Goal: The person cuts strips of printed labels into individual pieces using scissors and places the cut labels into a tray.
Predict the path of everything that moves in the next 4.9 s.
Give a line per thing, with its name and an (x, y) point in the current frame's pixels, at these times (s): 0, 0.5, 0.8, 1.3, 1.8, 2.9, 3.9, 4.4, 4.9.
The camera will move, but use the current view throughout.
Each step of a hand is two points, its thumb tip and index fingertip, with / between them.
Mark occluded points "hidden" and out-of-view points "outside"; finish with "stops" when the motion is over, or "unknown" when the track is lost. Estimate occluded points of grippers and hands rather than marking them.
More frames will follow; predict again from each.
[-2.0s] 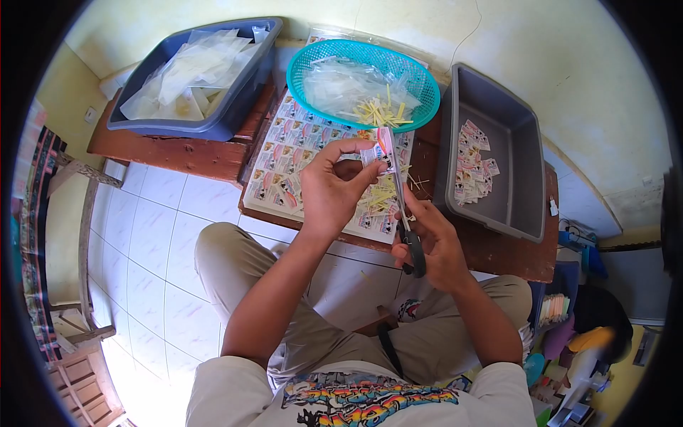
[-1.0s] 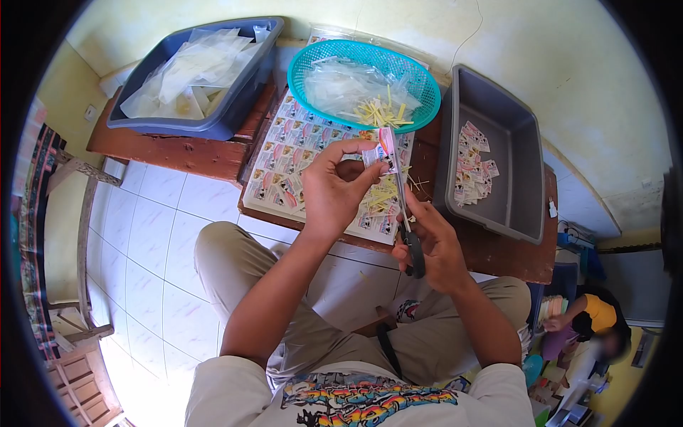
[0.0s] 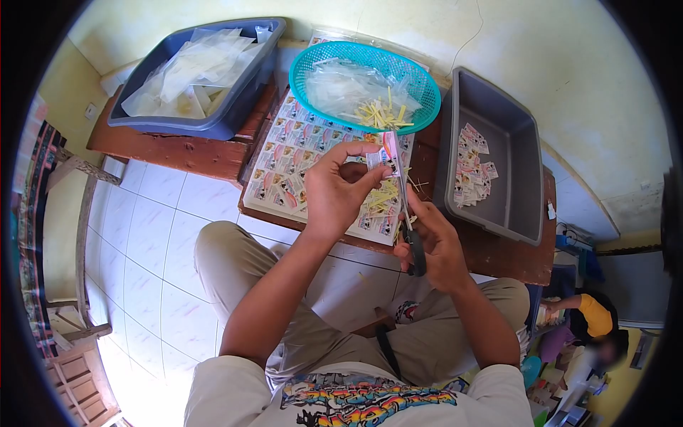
black-handled scissors: (406, 211) (406, 211) (408, 209) (407, 208) (408, 208) (412, 208) (411, 204) (396, 207) (381, 207)
small stack of printed labels: (383, 156) (383, 156) (386, 159) (386, 159) hidden (392, 165) (393, 166) (380, 165) (375, 167)
right hand: (390, 252)/(406, 185) (390, 252)/(406, 185) (392, 250)/(407, 184) (391, 250)/(406, 185) (392, 248)/(409, 184) (395, 244)/(411, 184) (396, 240)/(412, 181) (383, 231)/(396, 183) (386, 224)/(377, 189)

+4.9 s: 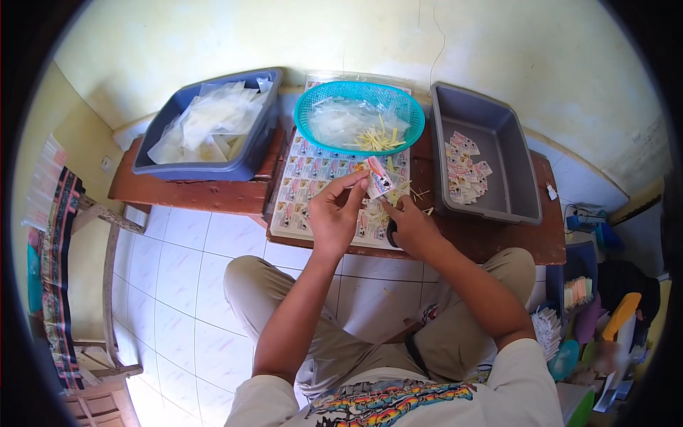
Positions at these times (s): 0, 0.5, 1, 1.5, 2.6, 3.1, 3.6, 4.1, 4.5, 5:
small stack of printed labels: (376, 178) (380, 175) (437, 179) (484, 166) (483, 162) (482, 166) hidden hidden hidden hidden
strip of printed labels: (313, 214) (313, 214) (313, 214) (313, 214) (313, 214) (313, 214) (313, 214) (313, 214) (313, 214) (345, 206)
left hand: (365, 183)/(365, 172) (373, 189)/(369, 172) (425, 199)/(428, 178) (474, 179)/(484, 149) (471, 174)/(481, 155) (471, 174)/(475, 157) (446, 154)/(447, 139) (361, 188)/(357, 171) (342, 209)/(334, 183) (343, 220)/(333, 185)
right hand: (397, 231)/(384, 202) (399, 230)/(389, 207) (457, 180)/(448, 168) (496, 167)/(488, 156) (490, 168)/(490, 153) (493, 169)/(494, 152) (473, 155)/(473, 134) (385, 184)/(385, 161) (361, 208)/(360, 189) (354, 214)/(355, 194)

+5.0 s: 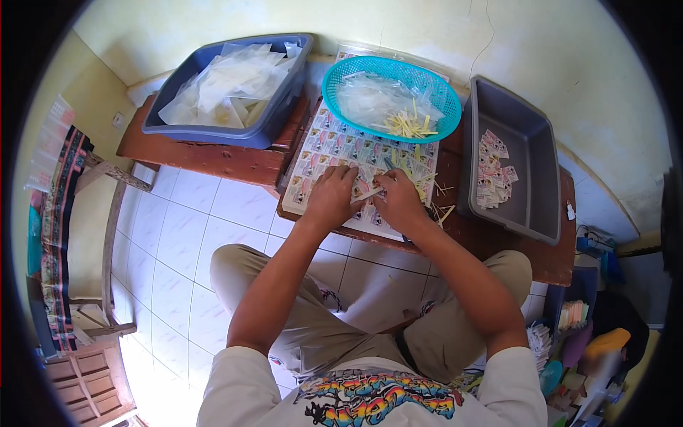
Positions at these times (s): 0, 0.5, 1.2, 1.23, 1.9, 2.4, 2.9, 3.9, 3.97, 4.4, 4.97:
black-handled scissors: (411, 216) (411, 216) (411, 216) (411, 216) (410, 217) (415, 212) (426, 206) (412, 225) stops
strip of printed labels: (364, 188) (366, 188) (388, 194) (389, 195) (380, 188) (377, 185) (367, 174) (382, 178) stops
left hand: (361, 204)/(356, 166) (363, 206)/(367, 168) (381, 217)/(387, 180) (381, 218)/(387, 181) (370, 213)/(370, 182) (369, 210)/(369, 179) (359, 198)/(355, 169) (372, 205)/(373, 174) stops
right hand: (373, 200)/(377, 179) (384, 193)/(388, 171) (413, 198)/(412, 177) (413, 198)/(412, 178) (411, 234)/(418, 200) (419, 232)/(420, 196) (420, 246)/(430, 196) (404, 261)/(405, 204) (405, 259)/(405, 201) (402, 259)/(404, 202) (402, 255)/(403, 202)

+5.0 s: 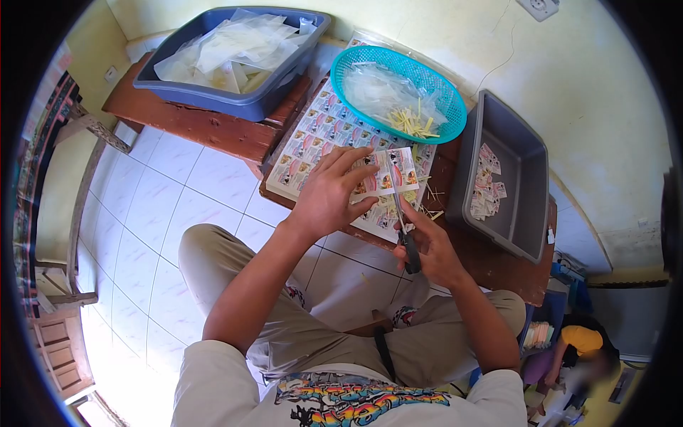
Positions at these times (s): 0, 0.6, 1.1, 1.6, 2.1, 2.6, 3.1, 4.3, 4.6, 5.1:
black-handled scissors: (402, 222) (402, 222) (401, 221) (400, 220) (401, 219) (403, 218) (401, 218) (401, 211) stops
strip of printed labels: (382, 173) (382, 172) (381, 171) (380, 170) (380, 170) (381, 173) (380, 174) (369, 173) (365, 177) (365, 182)
right hand: (392, 253)/(400, 198) (392, 250)/(400, 198) (392, 251)/(399, 198) (391, 250)/(399, 198) (392, 249)/(399, 198) (393, 246)/(400, 196) (393, 246)/(400, 196) (393, 239)/(401, 194) (399, 242)/(403, 198) (404, 242)/(399, 205)

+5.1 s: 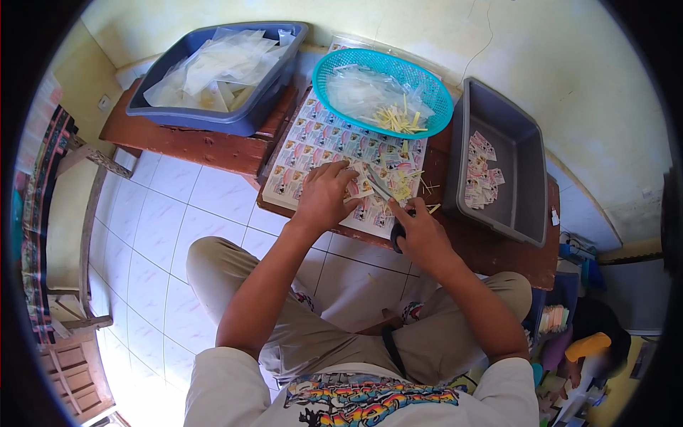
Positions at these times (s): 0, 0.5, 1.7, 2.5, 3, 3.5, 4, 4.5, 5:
small stack of printed labels: (398, 177) (398, 177) (399, 164) (393, 169) (375, 174) (380, 166) (388, 163) (385, 166) (377, 167)
left hand: (355, 201)/(354, 173) (355, 200)/(355, 170) (387, 176)/(389, 159) (378, 180)/(382, 156) (358, 189)/(361, 163) (361, 181)/(363, 152) (378, 179)/(382, 144) (374, 182)/(378, 149) (367, 184)/(369, 153)
right hand: (402, 239)/(394, 202) (400, 239)/(395, 203) (405, 180)/(406, 165) (404, 172)/(409, 154) (391, 177)/(393, 162) (397, 170)/(399, 157) (399, 170)/(400, 158) (403, 182)/(404, 165) (402, 232)/(407, 204)

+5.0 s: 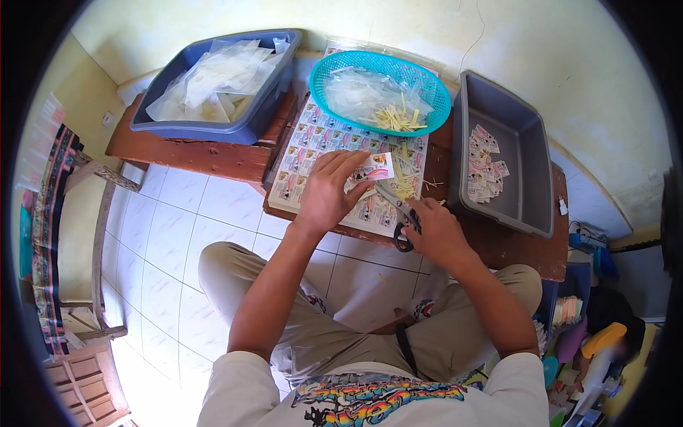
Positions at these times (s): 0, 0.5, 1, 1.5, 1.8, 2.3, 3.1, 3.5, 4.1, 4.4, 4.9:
right hand: (407, 230)/(410, 201) (410, 236)/(407, 200) (419, 228)/(414, 187) (399, 242)/(411, 185) (395, 244)/(402, 189) (391, 242)/(400, 187) stops

